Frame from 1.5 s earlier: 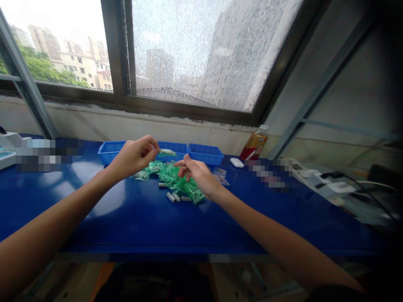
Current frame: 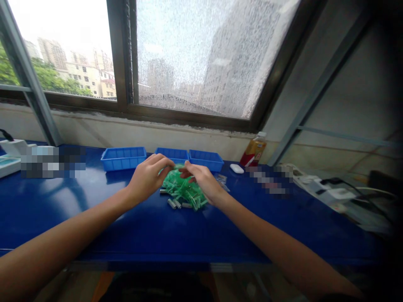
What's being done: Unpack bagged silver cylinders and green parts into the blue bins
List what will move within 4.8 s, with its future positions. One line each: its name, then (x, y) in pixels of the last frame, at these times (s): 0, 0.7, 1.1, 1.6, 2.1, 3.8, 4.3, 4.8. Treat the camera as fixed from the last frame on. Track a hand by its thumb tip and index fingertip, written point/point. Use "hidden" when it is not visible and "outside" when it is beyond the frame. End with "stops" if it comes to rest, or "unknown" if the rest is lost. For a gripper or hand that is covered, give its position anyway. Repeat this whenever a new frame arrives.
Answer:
small green bag of silver cylinders: (178, 169) (215, 154) (211, 155) (210, 147) (183, 131) (144, 155) (164, 157) (161, 163)
blue plastic bin: (124, 159) (124, 159) (124, 158) (133, 155) stops
left hand: (170, 167)/(173, 168) (166, 182)/(164, 175) (155, 163)/(153, 151) (158, 161)/(160, 155) (158, 173)/(158, 164) (137, 154)/(142, 155) (159, 160)/(163, 166) (157, 167)/(160, 166)
right hand: (183, 167)/(180, 176) (221, 155)/(219, 156) (218, 155)/(216, 157) (215, 147)/(213, 149) (191, 132)/(189, 135) unknown

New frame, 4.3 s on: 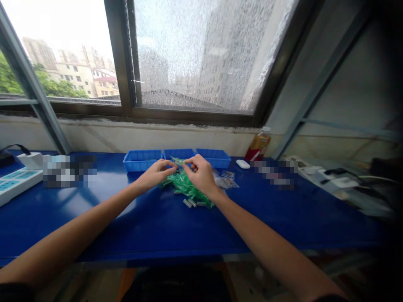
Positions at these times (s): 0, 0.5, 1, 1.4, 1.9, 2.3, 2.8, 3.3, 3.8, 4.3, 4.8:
small green bag of silver cylinders: (178, 162) (177, 168) (171, 165) (181, 161) (175, 165) (172, 164) (180, 162) (165, 159) (141, 160) stops
bag of green plastic parts: hidden hidden hidden hidden hidden hidden hidden hidden (205, 198) (222, 215) (222, 215)
left hand: (174, 165)/(178, 170) (173, 172)/(175, 171) (169, 164)/(171, 164) (177, 175)/(182, 172) (171, 168)/(172, 168) (171, 163)/(177, 170) (174, 174)/(183, 168) (163, 158)/(161, 161) (163, 169)/(169, 162) (160, 179)/(171, 175) (175, 187)/(178, 181)
right hand: (183, 164)/(183, 165) (180, 164)/(178, 173) (180, 173)/(171, 165) (184, 162)/(179, 170) (180, 168)/(176, 171) (181, 170)/(174, 165) (184, 160)/(180, 171) (179, 173)/(170, 166) (177, 182)/(174, 175) (183, 176)/(181, 178) (184, 176)/(182, 169)

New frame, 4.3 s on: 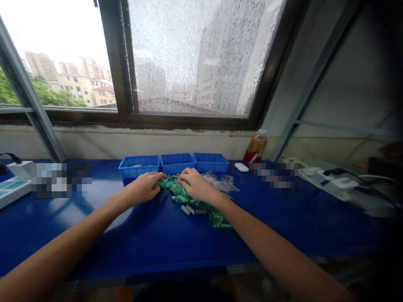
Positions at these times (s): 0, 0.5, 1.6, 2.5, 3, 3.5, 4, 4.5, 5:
small green bag of silver cylinders: hidden hidden (158, 183) (172, 170) (174, 170) (165, 171) (173, 166) (164, 168) (168, 172)
left hand: (156, 185)/(168, 180) (172, 193)/(175, 187) (155, 197)/(146, 184) (168, 171)/(173, 178) (168, 179)/(172, 177) (163, 168)/(163, 172) (166, 177)/(172, 172) (162, 169)/(161, 169) (167, 171)/(172, 178)
right hand: (180, 181)/(178, 183) (181, 181)/(179, 174) (177, 182)/(176, 179) (181, 170)/(177, 172) (178, 167)/(172, 178) (174, 183)/(171, 181) (178, 169)/(177, 177) (178, 174)/(171, 176) (177, 175)/(169, 170)

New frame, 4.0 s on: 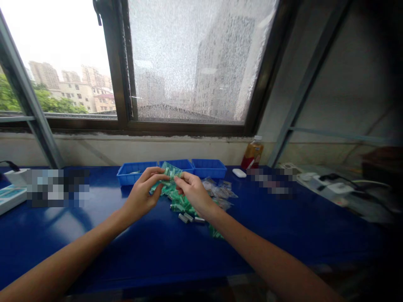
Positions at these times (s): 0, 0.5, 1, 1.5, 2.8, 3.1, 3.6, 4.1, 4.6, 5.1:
small green bag of silver cylinders: (171, 173) (161, 175) (166, 179) (175, 179) (164, 181) (143, 157) (147, 171) stops
small green bag of silver cylinders: hidden hidden hidden hidden hidden hidden hidden (184, 185) (188, 176) (169, 181)
left hand: (163, 184)/(170, 179) (160, 176)/(159, 175) (165, 179)/(170, 185) (164, 187)/(171, 182) (164, 177)/(167, 183) (143, 161)/(142, 156) (164, 190)/(163, 182) (156, 194)/(156, 184) (159, 191)/(158, 180) (167, 182)/(166, 186)
right hand: (175, 176)/(175, 184) (176, 181)/(168, 183) (174, 182)/(167, 177) (178, 171)/(174, 185) (176, 188)/(163, 177) (182, 179)/(175, 174) (188, 178)/(184, 176) (189, 186)/(184, 174) (190, 172)/(189, 171) (177, 186)/(172, 187)

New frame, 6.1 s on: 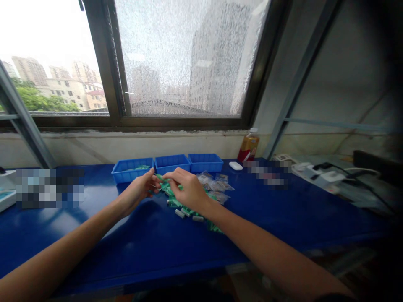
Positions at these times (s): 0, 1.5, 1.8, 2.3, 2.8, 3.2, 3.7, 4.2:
small green bag of silver cylinders: (161, 179) (165, 187) (164, 184) (166, 174) (171, 179) (163, 182) (167, 177) (166, 178)
left hand: (156, 169)/(162, 183) (162, 174)/(164, 186) (161, 179)/(160, 180) (160, 175)/(167, 186) (167, 188)/(168, 182) (160, 173)/(164, 182) (168, 186)/(171, 188) (163, 181)/(165, 179)
right hand: (173, 180)/(163, 180) (175, 186)/(163, 181) (172, 186)/(166, 183) (174, 173)/(169, 175) (172, 170)/(169, 184) (172, 183)/(159, 180) (171, 175)/(168, 181) (167, 176)/(166, 187)

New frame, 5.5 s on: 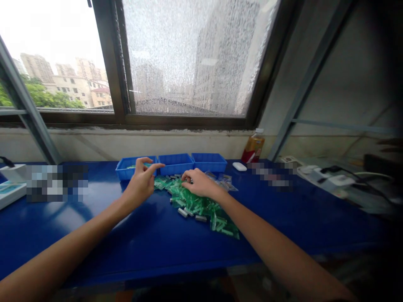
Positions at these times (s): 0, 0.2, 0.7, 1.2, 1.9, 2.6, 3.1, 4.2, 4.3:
small green bag of silver cylinders: (176, 180) (176, 179) (181, 175) (171, 181) (168, 173) stops
left hand: (151, 175)/(162, 165) (162, 184)/(174, 175) (171, 186)/(173, 184) (168, 178)/(169, 184) (166, 176)/(163, 170) (165, 177)/(166, 176) (163, 171)/(161, 176) (164, 175)/(163, 177) (165, 177)/(163, 175)
right hand: (184, 184)/(182, 181) (184, 184)/(181, 180) (184, 168)/(186, 172) (175, 177)/(172, 177) (175, 178)/(175, 170) (173, 181)/(169, 172) (174, 173)/(174, 176) stops

